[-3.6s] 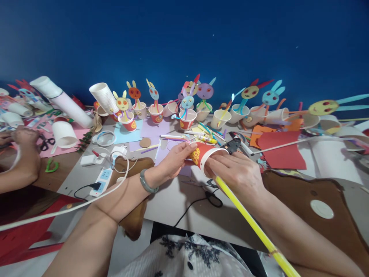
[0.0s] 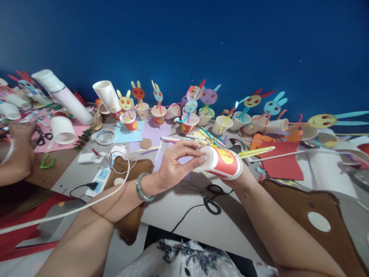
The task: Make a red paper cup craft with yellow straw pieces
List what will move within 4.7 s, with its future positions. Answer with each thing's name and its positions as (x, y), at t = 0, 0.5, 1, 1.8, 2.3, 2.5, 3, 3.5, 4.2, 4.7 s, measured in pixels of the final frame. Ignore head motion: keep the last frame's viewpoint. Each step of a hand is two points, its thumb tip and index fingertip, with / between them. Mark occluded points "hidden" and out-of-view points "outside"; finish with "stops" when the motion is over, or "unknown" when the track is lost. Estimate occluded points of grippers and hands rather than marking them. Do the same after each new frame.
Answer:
red paper cup: (223, 162) (210, 151) (205, 162) (205, 169) (205, 171) (204, 166) stops
yellow straw piece: (255, 152) (254, 166) (240, 170) (241, 173) (235, 168) (226, 172) (217, 166) (211, 163) stops
left hand: (205, 159)/(204, 158) (188, 136)/(183, 141) (208, 183)/(212, 145) (202, 191)/(213, 160) (204, 193)/(211, 160) (205, 188)/(208, 154) (210, 187)/(212, 157) (209, 187)/(212, 153) stops
right hand: (210, 164)/(200, 150) (206, 153)/(202, 146) (205, 165)/(201, 165) (223, 174)/(223, 165) (221, 164)/(222, 165) (216, 169)/(217, 170) (221, 164)/(218, 167) (219, 166)/(216, 170) (220, 167)/(217, 172) (220, 165)/(221, 168)

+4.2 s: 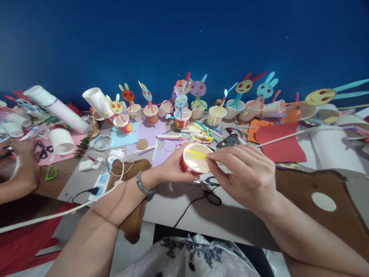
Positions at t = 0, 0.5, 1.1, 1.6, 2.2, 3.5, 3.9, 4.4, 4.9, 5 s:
left hand: (202, 179)/(204, 146) (203, 179)/(203, 146) (203, 181)/(204, 143) (203, 181)/(204, 145) (203, 182)/(204, 144) (211, 185)/(206, 149) (211, 187)/(203, 146) (204, 188)/(206, 151) (203, 185)/(213, 153) (193, 160)/(208, 150)
right hand: (210, 158)/(208, 164) (210, 156)/(211, 159) (210, 157)/(212, 162) (211, 158)/(212, 163) (212, 158)/(211, 164) (207, 157)/(210, 166) (207, 156)/(210, 162) (208, 160)/(208, 166) (203, 160)/(202, 163) (200, 161)/(200, 161)

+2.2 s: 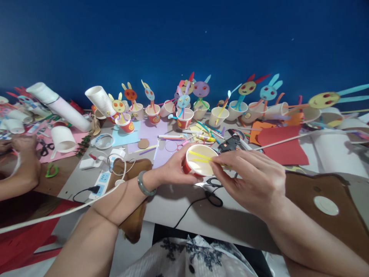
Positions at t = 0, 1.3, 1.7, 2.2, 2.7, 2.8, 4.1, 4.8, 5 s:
red paper cup: (199, 161) (203, 163) (202, 162) (201, 165) (202, 167) (200, 167) (196, 150) (202, 161) (201, 161)
yellow straw piece: (204, 158) (203, 160) (204, 159) (200, 160) (200, 161) (203, 161) (208, 143) (211, 144) (211, 142)
left hand: (205, 183)/(207, 145) (213, 186)/(209, 150) (214, 188)/(206, 147) (207, 189)/(209, 152) (206, 187)/(216, 154) (196, 161)/(211, 151) (203, 159)/(198, 135) (208, 169)/(209, 152) (207, 171)/(211, 149)
right hand: (215, 160)/(215, 166) (211, 158)/(213, 167) (211, 157)/(213, 163) (212, 161)/(211, 167) (206, 161)/(205, 164) (203, 162)/(203, 162) (211, 144)/(212, 140) (206, 146)/(209, 146) (206, 145)/(208, 148)

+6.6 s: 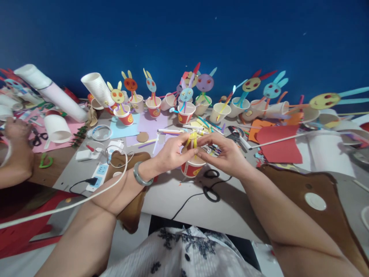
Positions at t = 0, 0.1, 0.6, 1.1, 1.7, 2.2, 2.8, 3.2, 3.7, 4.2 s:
red paper cup: (193, 164) (194, 162) (194, 154) (198, 150) (203, 150) (204, 150) (206, 152) (202, 151) (201, 151) (191, 142)
yellow straw piece: (193, 140) (190, 139) (186, 144) (188, 147) (192, 158) (191, 162) (192, 164) (191, 155) (190, 158) (183, 138)
left hand: (199, 149)/(192, 148) (198, 147)/(190, 146) (192, 148)/(188, 148) (195, 149)/(194, 149) (198, 159)/(198, 158) (199, 162)/(199, 159) (200, 164)/(201, 162) (199, 157)/(198, 159) (199, 158)/(197, 161) (195, 139)/(192, 140)
right hand: (197, 151)/(200, 147) (196, 157)/(198, 143) (192, 166)/(188, 149) (195, 161)/(190, 141) (197, 162)/(193, 139) (198, 163)/(194, 141) (199, 164)/(194, 141) (197, 163)/(190, 137) (197, 163)/(191, 136) (197, 148)/(199, 142)

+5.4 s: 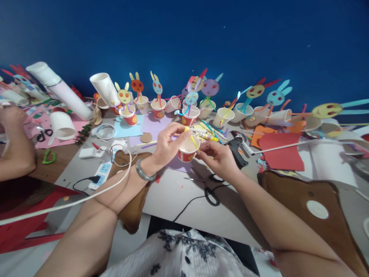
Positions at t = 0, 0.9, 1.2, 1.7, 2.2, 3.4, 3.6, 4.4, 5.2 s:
red paper cup: (188, 148) (187, 151) (187, 155) (187, 163) (187, 157) (203, 146) (205, 145) (191, 155) (187, 157)
yellow straw piece: (192, 138) (193, 137) (192, 139) (192, 143) (192, 141) (220, 127) (219, 125) (203, 138) (200, 139)
left hand: (192, 131)/(189, 133) (193, 127)/(188, 135) (198, 137)/(193, 136) (198, 142)/(193, 144) (199, 140)/(195, 139) (196, 132)/(189, 136) (194, 131)/(185, 136) (198, 139)/(196, 137) (196, 136)/(193, 135)
right hand: (195, 151)/(199, 154) (195, 151)/(199, 153) (196, 152)/(198, 153) (201, 155)/(198, 156) (196, 154)/(196, 144) (211, 145)/(217, 141) (215, 145)/(221, 140) (203, 155)/(203, 152) (198, 157)/(201, 155)

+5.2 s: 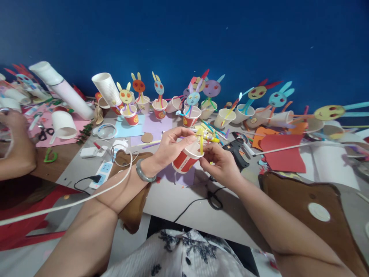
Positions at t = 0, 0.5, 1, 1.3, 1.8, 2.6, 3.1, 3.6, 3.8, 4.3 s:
red paper cup: (188, 157) (187, 156) (187, 156) (187, 159) (188, 158) (189, 158) (188, 160) (194, 151) (199, 144) (204, 145)
yellow straw piece: (201, 139) (200, 139) (201, 143) (198, 142) (195, 140) (193, 137) (193, 138) (202, 132) (211, 127) (217, 134)
left hand: (197, 137)/(194, 136) (198, 136)/(195, 134) (201, 141)/(199, 139) (197, 139)/(195, 137) (199, 136)/(192, 136) (197, 132)/(190, 136) (198, 134)/(193, 137) (193, 127)/(194, 128) (199, 139)/(195, 126) (207, 159)/(202, 132)
right hand: (199, 158)/(202, 155) (198, 157)/(200, 154) (199, 158)/(200, 157) (202, 156)/(195, 155) (202, 152)/(198, 142) (202, 151)/(198, 148) (199, 152)/(196, 147) (206, 143)/(207, 142) (213, 140)/(214, 138) (214, 144)/(216, 139)

